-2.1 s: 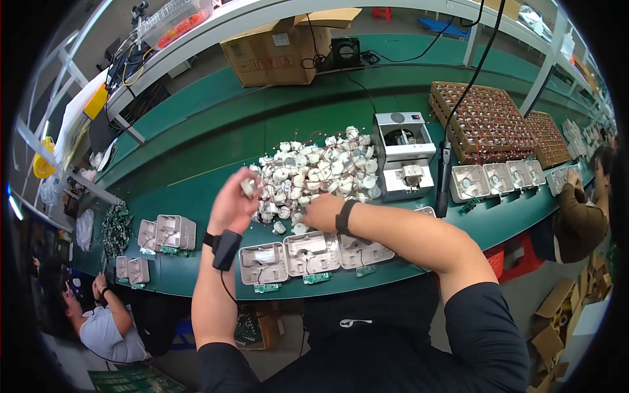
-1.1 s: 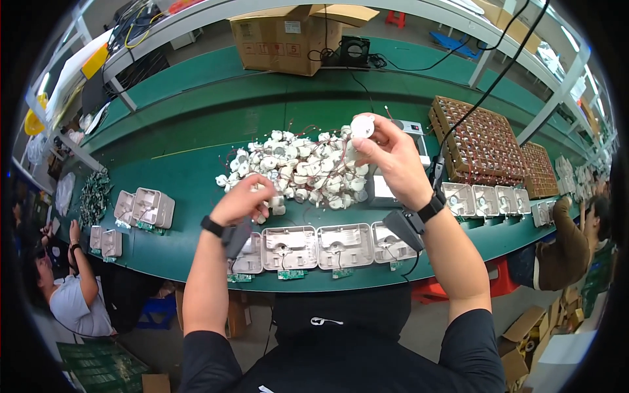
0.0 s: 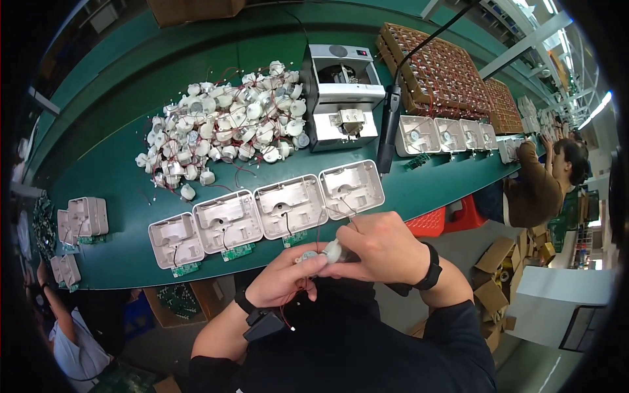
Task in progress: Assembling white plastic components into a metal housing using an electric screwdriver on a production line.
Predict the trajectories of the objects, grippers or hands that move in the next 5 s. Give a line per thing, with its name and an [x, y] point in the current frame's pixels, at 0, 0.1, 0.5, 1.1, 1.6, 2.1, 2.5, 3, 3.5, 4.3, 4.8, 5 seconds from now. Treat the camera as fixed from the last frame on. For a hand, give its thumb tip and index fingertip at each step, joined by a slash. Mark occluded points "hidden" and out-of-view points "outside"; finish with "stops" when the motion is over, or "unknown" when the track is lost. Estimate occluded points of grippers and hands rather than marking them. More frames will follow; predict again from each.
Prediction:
small white motor with wires: [333, 252] [333, 251] [326, 257] [344, 195] stops
small white motor with wires: hidden hidden hidden [317, 271] [305, 266] [306, 257] [308, 263] [299, 271] [294, 202] [284, 210] [283, 211] [279, 211]
small white motor with wires: [307, 259] [305, 259] [311, 275] [296, 279] [286, 280] [289, 273] [288, 275] [284, 281] [274, 273] [264, 266] [257, 261] [252, 281]
left hand: [319, 251]/[336, 258] [319, 249]/[335, 257] [312, 241]/[337, 256] [304, 261]/[327, 253] [285, 263]/[317, 249] [289, 254]/[318, 237] [291, 257]/[312, 244] [285, 259]/[306, 252] [288, 275]/[282, 243] [299, 253]/[287, 227] [268, 256]/[264, 233] [243, 253]/[260, 237]
right hand: [331, 269]/[356, 246] [330, 272]/[346, 246] [342, 270]/[332, 254] [352, 206]/[351, 192] [346, 203]/[345, 189] [317, 263]/[309, 241] [314, 250]/[309, 245] [306, 277]/[293, 259] [298, 214]/[295, 197] [290, 219]/[283, 206] [290, 223]/[283, 213] [271, 262]/[257, 245]

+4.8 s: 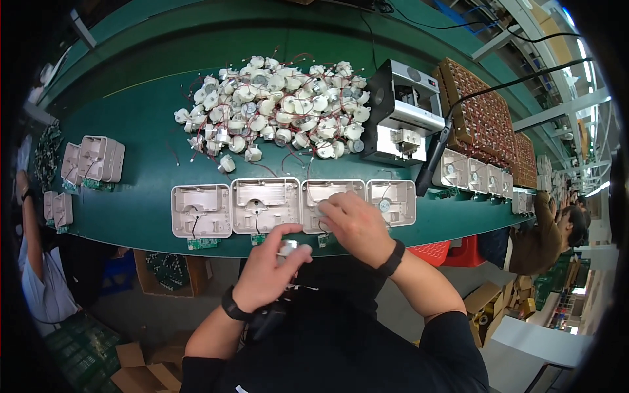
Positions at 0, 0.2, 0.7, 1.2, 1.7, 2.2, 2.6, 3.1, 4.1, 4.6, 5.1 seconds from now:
small white motor with wires: hidden hidden [287, 254] [286, 253] [261, 213] [253, 208] stops
small white motor with wires: [288, 252] [281, 271] [282, 278] [255, 273] [231, 268] [234, 260] [257, 270] [255, 271] [193, 218] [185, 214] [192, 210]
left hand: [303, 249]/[299, 225] [281, 241]/[297, 228] [290, 254]/[303, 238] [287, 262]/[279, 242] [224, 262]/[227, 242] [222, 261]/[229, 245] [254, 270]/[256, 248] [268, 283]/[262, 257] [192, 227]/[187, 211] [185, 223]/[184, 206] [194, 219]/[188, 201]
right hand: [328, 222]/[326, 210] [310, 256]/[304, 236] [303, 261]/[297, 250] [291, 259]/[290, 241] [269, 225]/[258, 212] [282, 220]/[260, 202] [261, 264]/[253, 253] [260, 246]/[259, 250] [308, 261]/[304, 239] [431, 167]/[438, 154] [433, 129]/[438, 130]

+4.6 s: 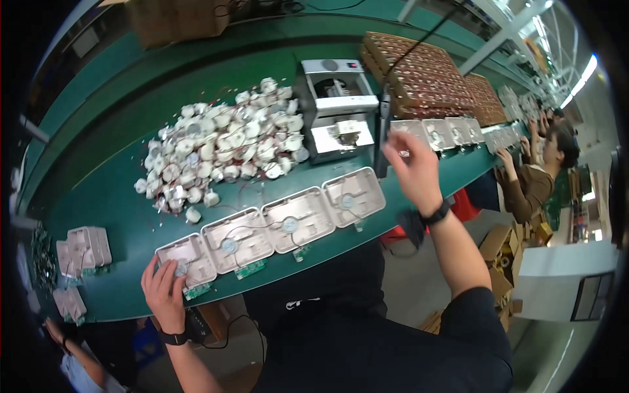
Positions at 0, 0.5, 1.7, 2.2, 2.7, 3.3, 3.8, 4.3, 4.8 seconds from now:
white plastic housing: [186, 262] [186, 262] [186, 262] [186, 262] [186, 262] [217, 250] [218, 250] [230, 242] [232, 242]
white plastic housing: [238, 240] [238, 240] [238, 240] [238, 240] [238, 240] [273, 225] [270, 226] [282, 221] [282, 221]
white plastic housing: [298, 219] [298, 219] [298, 219] [298, 219] [298, 219] [342, 203] [343, 204] [357, 199] [357, 199]
white plastic housing: [354, 196] [354, 196] [354, 196] [354, 196] [354, 196] [391, 183] [387, 179] [401, 178] [401, 178]
small white motor with wires: [180, 268] [174, 272] [230, 249] stops
black electric screwdriver: [382, 136] [393, 133] [427, 101] [434, 173] [411, 177] [438, 165] [433, 112] [448, 162] [437, 165]
left hand: [182, 276]/[175, 261] [188, 270]/[178, 256] [177, 265]/[159, 245] [174, 264]/[159, 245] [173, 265]/[158, 247] [202, 258]/[185, 237] [203, 257]/[187, 237] [212, 251]/[192, 232] [214, 250]/[195, 231]
right hand: [388, 150]/[391, 134] [385, 108]/[391, 107] [413, 83]/[414, 84] [413, 161]/[418, 148] [387, 170]/[396, 160] [418, 156]/[425, 149] [410, 94]/[414, 88] [430, 151]/[435, 141] [418, 155]/[424, 151]

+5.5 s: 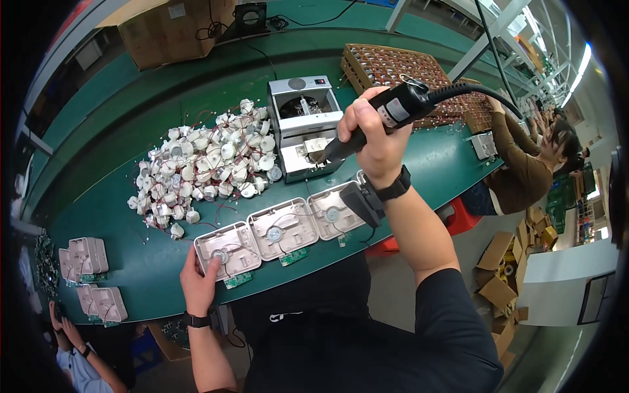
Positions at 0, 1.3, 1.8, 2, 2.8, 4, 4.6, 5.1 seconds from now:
white plastic housing: [227, 251] [228, 251] [229, 251] [245, 241] [248, 241] [273, 232] stops
white plastic housing: [283, 228] [284, 227] [284, 227] [302, 217] [303, 215] [325, 209] stops
white plastic housing: [336, 209] [339, 208] [339, 208] [351, 197] [352, 195] [366, 189] [360, 182] hidden
white plastic housing: [360, 193] [360, 193] hidden hidden hidden [415, 174] [405, 167] [405, 167]
black electric screwdriver: [378, 120] [390, 190] [382, 181] [397, 137] [398, 186] [377, 128] [385, 192] [371, 188]
left hand: [216, 259]/[199, 241] [217, 259]/[200, 241] [219, 258]/[201, 239] [233, 252]/[211, 233] [237, 251]/[212, 237] [265, 242]/[238, 220] unknown
right hand: [355, 105]/[359, 102] [367, 183]/[377, 173] [361, 173]/[369, 163] [369, 125]/[374, 117] [379, 177]/[386, 165] [352, 118]/[357, 110] [361, 187]/[369, 171] [348, 183]/[356, 171]

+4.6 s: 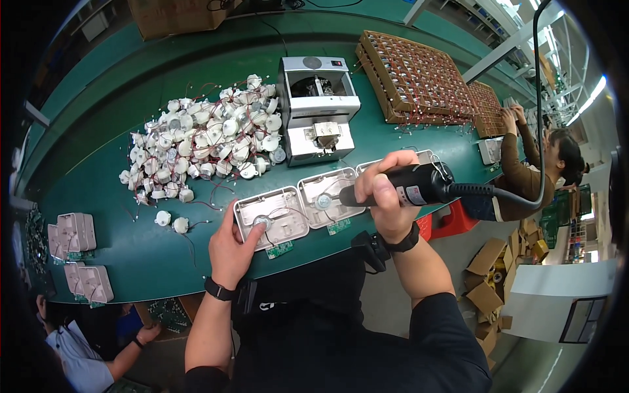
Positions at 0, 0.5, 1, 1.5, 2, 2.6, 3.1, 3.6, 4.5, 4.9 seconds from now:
white plastic housing: [271, 217] [271, 216] [292, 212] [299, 209] [299, 210] [319, 204] [318, 203] [316, 203] [320, 204] [334, 200]
white plastic housing: [330, 196] [330, 196] [351, 193] [353, 193] [353, 193] [374, 187] [368, 193] [368, 193] [368, 193] [380, 193]
white plastic housing: [374, 173] hidden hidden hidden hidden [429, 177] hidden hidden [424, 186] [427, 178]
white plastic housing: [426, 161] [426, 161] [442, 170] [441, 169] [440, 168] [452, 172] stops
black electric screwdriver: [399, 187] [383, 180] [412, 122] [409, 171] [388, 178] [389, 104] [421, 150] [406, 161] [397, 156] [389, 134]
right hand: [375, 178]/[384, 162] [360, 173]/[368, 161] [386, 104]/[393, 94] [384, 157]/[392, 144] [366, 167]/[375, 160] [365, 89]/[370, 84] [400, 132]/[405, 120] [385, 142]/[390, 132] [361, 147]/[369, 133] [362, 116]/[369, 109]

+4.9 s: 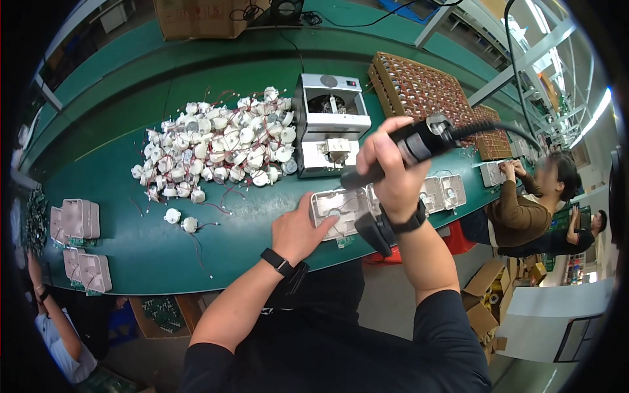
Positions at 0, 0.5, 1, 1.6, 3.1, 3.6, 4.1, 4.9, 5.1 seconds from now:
white plastic housing: [340, 212] [332, 214] [326, 216] [436, 187] stops
white plastic housing: [386, 206] [397, 207] [406, 207] [467, 187] stops
white plastic housing: [429, 195] [422, 193] [441, 202] [475, 181] stops
white plastic housing: [452, 191] [447, 189] [467, 197] [492, 180] stops
black electric screwdriver: [398, 152] [368, 202] [375, 201] [249, 233] [366, 210] [392, 155] [381, 146] [375, 145] [375, 145]
bunch of white plastic housings: [87, 269] [87, 269] [87, 269] [87, 269] [87, 269] [87, 269] [81, 272] [149, 282] [214, 274]
left hand: [335, 220]/[309, 195] [337, 222]/[312, 197] [322, 235]/[296, 198] [276, 259]/[271, 257] [350, 247]/[344, 236] [193, 274]/[187, 262] [87, 270]/[82, 267] [166, 278]/[161, 275] [229, 265]/[225, 262]
right hand: [375, 135]/[381, 128] [340, 198]/[352, 184] [332, 196]/[346, 181] [362, 208]/[367, 196] [356, 229]/[352, 211] [391, 137]/[388, 145] [376, 132]/[375, 130] [290, 262]/[288, 238] [306, 275]/[305, 244]

